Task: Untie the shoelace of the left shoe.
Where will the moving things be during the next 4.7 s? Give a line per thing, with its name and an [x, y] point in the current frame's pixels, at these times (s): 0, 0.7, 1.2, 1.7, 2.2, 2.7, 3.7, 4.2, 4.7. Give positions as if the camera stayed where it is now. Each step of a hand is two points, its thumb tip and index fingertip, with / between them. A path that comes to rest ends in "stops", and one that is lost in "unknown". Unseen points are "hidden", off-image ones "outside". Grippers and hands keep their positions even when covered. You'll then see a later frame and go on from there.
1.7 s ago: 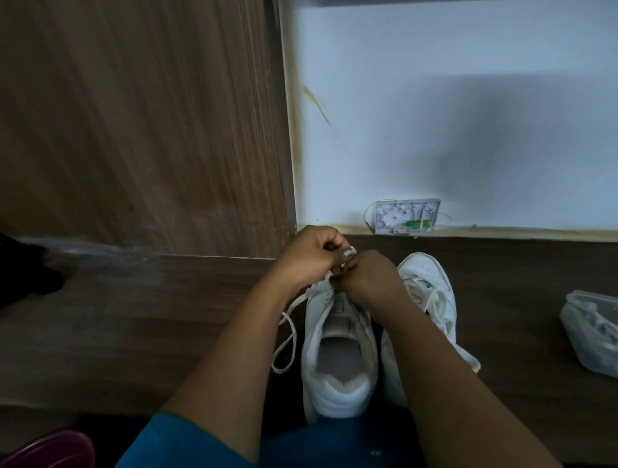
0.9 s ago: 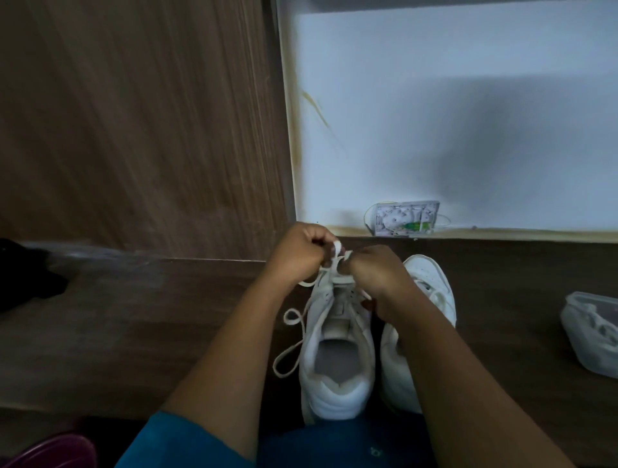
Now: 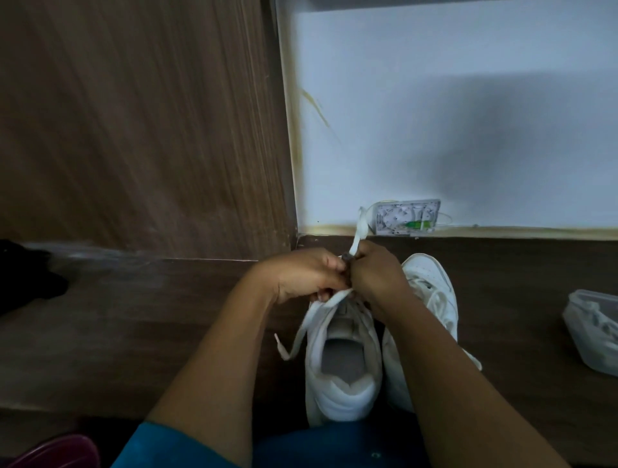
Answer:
white sneaker: [343, 350] [338, 349] [339, 347] [339, 346] [339, 347] [341, 347] [341, 347] [333, 351] [330, 349]
white shoelace: [338, 292] [328, 264] [328, 255] [325, 252] [324, 283] [318, 276] [333, 275] [344, 270] [338, 259]
left hand: [342, 288]/[345, 294] [341, 224]/[356, 228] [328, 204]/[339, 217] [298, 173]/[313, 180] [334, 281]/[344, 270] [312, 250]/[309, 254] [325, 282]/[343, 280] [334, 291]/[349, 287] [342, 272]/[352, 263]
right hand: [347, 255]/[346, 263] [329, 267]/[330, 275] [335, 271]/[334, 269] [347, 236]/[340, 242] [336, 284]/[356, 267] [357, 269]/[347, 252] [366, 273]/[361, 274] [354, 264]/[347, 267] [344, 268]/[355, 276]

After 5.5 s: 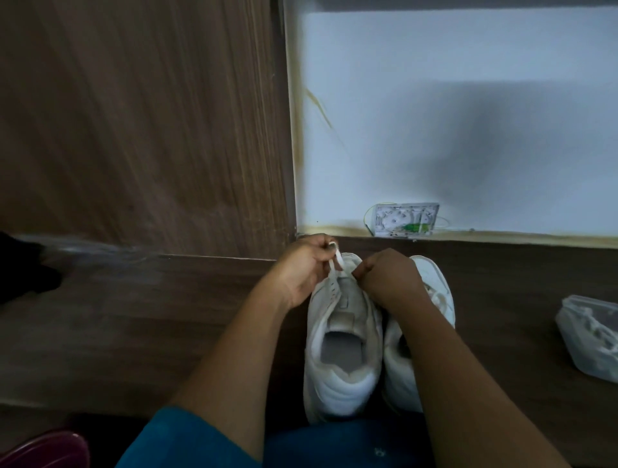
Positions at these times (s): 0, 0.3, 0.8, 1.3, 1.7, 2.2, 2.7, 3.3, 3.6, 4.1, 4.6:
white shoelace: [335, 262] [334, 265] [343, 261] [323, 262] [339, 247] [332, 253] [328, 259] [330, 271] [304, 264] [352, 274] [351, 274]
left hand: [333, 253]/[339, 250] [331, 249]/[336, 245] [340, 277]/[359, 275] [329, 233]/[334, 229] [350, 279]/[356, 264] [337, 264]/[343, 262] [338, 226]/[334, 227] [331, 267]/[341, 267] [308, 212]/[304, 215] [346, 269]/[355, 272] [348, 282]/[351, 274]
right hand: [366, 272]/[357, 272] [351, 270]/[355, 276] [348, 267]/[348, 260] [347, 278]/[348, 277] [346, 254]/[346, 249] [357, 285]/[362, 269] [351, 276]/[350, 273] [370, 275]/[369, 269] [369, 275]/[365, 272] [363, 270]/[366, 271] [363, 272]/[360, 266]

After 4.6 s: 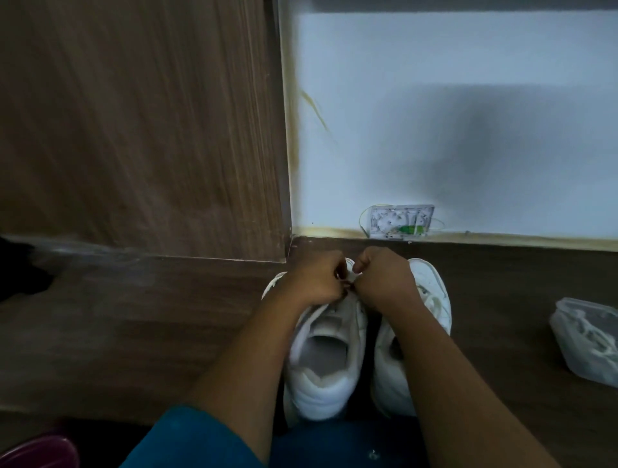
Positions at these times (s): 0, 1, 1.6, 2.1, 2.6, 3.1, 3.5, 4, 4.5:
white shoelace: [346, 276] [324, 299] [319, 281] [325, 283] [362, 277] [328, 297] [329, 293] [342, 275] [342, 269]
left hand: [342, 284]/[345, 276] [329, 274]/[332, 280] [331, 222]/[338, 250] [323, 263]/[343, 263] [384, 226]/[403, 223] [307, 294]/[317, 291] [329, 281]/[339, 280] [334, 267]/[351, 261] [351, 238]/[363, 236]
right hand: [358, 274]/[355, 268] [347, 280]/[345, 285] [348, 271]/[337, 265] [349, 276]/[344, 273] [339, 275]/[337, 263] [352, 269]/[336, 271] [352, 267]/[343, 268] [355, 266]/[352, 267] [346, 276]/[345, 271]

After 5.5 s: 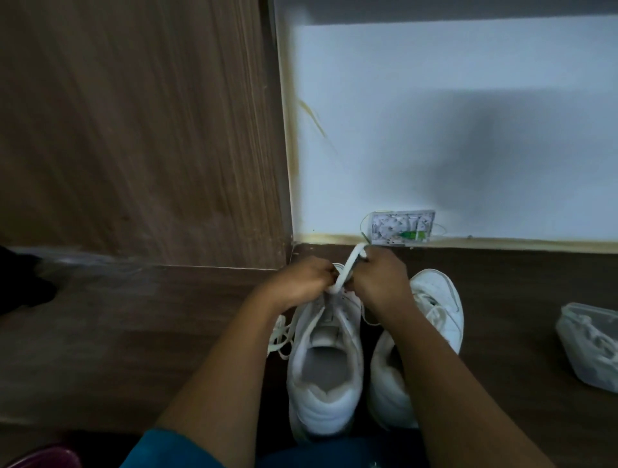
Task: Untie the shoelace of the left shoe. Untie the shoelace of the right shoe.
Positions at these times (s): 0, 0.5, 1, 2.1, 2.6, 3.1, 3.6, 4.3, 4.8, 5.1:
white sneaker: [326, 359] [333, 345] stops
white sneaker: [413, 347] [413, 347] [413, 347] [413, 347] [413, 347] [413, 347] [413, 347] [413, 347] [445, 380] [453, 379]
white shoelace: [341, 280] [283, 310] [260, 252] [211, 231] [199, 342] [186, 375] [219, 362] stops
white shoelace: [434, 311] [434, 311] [434, 311] [434, 311] [434, 311] [434, 311] [434, 311] [458, 348] [486, 334] [469, 322]
left hand: [344, 281]/[348, 292] [348, 237]/[344, 255] [227, 165]/[236, 154] [225, 207]/[237, 189] [235, 274]/[237, 321] [217, 323]/[220, 348] [254, 267]/[261, 268] [431, 317]/[437, 304] [458, 320]/[463, 315] [439, 288]/[437, 294]
right hand: [354, 262]/[352, 272] [327, 261]/[321, 228] [293, 264]/[289, 266] [264, 265]/[252, 268] [232, 305]/[229, 305] [209, 348]/[218, 338] [253, 292]/[255, 276] [450, 330]/[445, 329] [523, 231]/[521, 238] [488, 249]/[492, 247]

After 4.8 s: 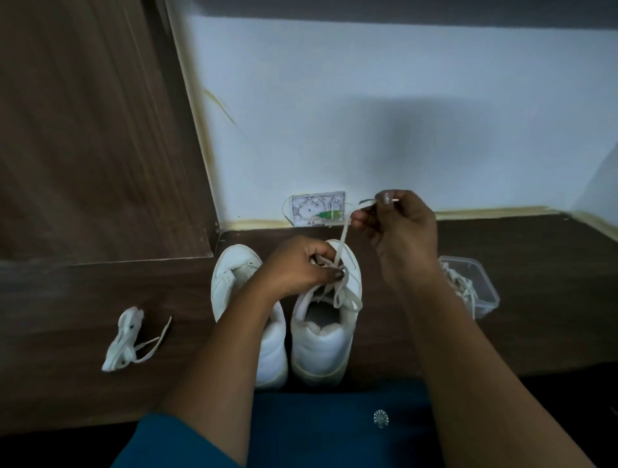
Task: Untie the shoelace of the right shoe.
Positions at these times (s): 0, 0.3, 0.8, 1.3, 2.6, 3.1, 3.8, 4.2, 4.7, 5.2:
white shoelace: [342, 273] [337, 267] [336, 282] [332, 277] [326, 268] [331, 272] [367, 272] [362, 298] stops
left hand: [344, 274]/[345, 268] [331, 251]/[326, 255] [333, 271]/[333, 269] [315, 273]/[323, 272] [282, 242]/[292, 239] [323, 255]/[329, 257] [336, 286]/[341, 272] [334, 278]/[330, 274] [330, 278]/[335, 271] [322, 268]/[326, 271]
right hand: [380, 195]/[375, 200] [362, 213]/[364, 211] [343, 273]/[336, 261] [339, 286]/[330, 266] [349, 275]/[339, 273] [344, 275]/[334, 271] [375, 252]/[384, 259] [347, 284]/[333, 273] [344, 281]/[336, 275] [339, 271]/[333, 274]

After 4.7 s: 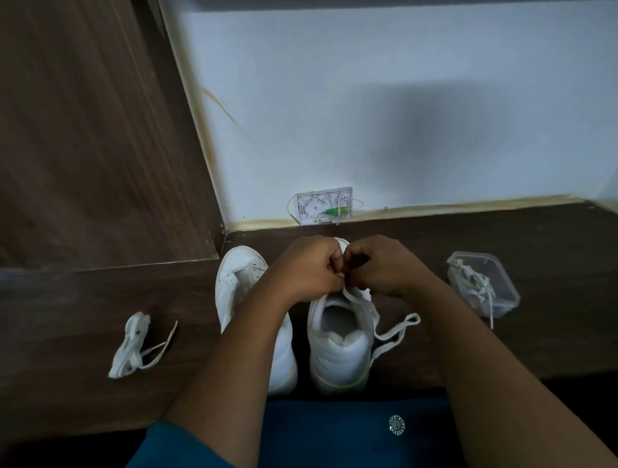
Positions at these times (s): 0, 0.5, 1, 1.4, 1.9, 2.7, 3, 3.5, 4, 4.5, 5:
white shoelace: [367, 305] [367, 302] [346, 275] [332, 257] [338, 271] [347, 284] [337, 271] [344, 272] [342, 264] [340, 245] [332, 244]
left hand: [336, 280]/[341, 272] [328, 269]/[332, 273] [326, 272]/[331, 254] [285, 233]/[278, 221] [279, 225]/[262, 197] [336, 282]/[336, 282] [336, 286]/[346, 278] [344, 269]/[348, 261] [342, 253]/[350, 246] [346, 263]/[354, 254] [318, 216]/[329, 223]
right hand: [351, 282]/[343, 277] [346, 272]/[339, 275] [340, 267]/[337, 258] [365, 262]/[358, 252] [370, 237]/[403, 196] [349, 280]/[339, 268] [350, 264]/[342, 244] [362, 264]/[351, 265] [358, 262]/[354, 262] [360, 228]/[361, 233] [351, 260]/[345, 264]

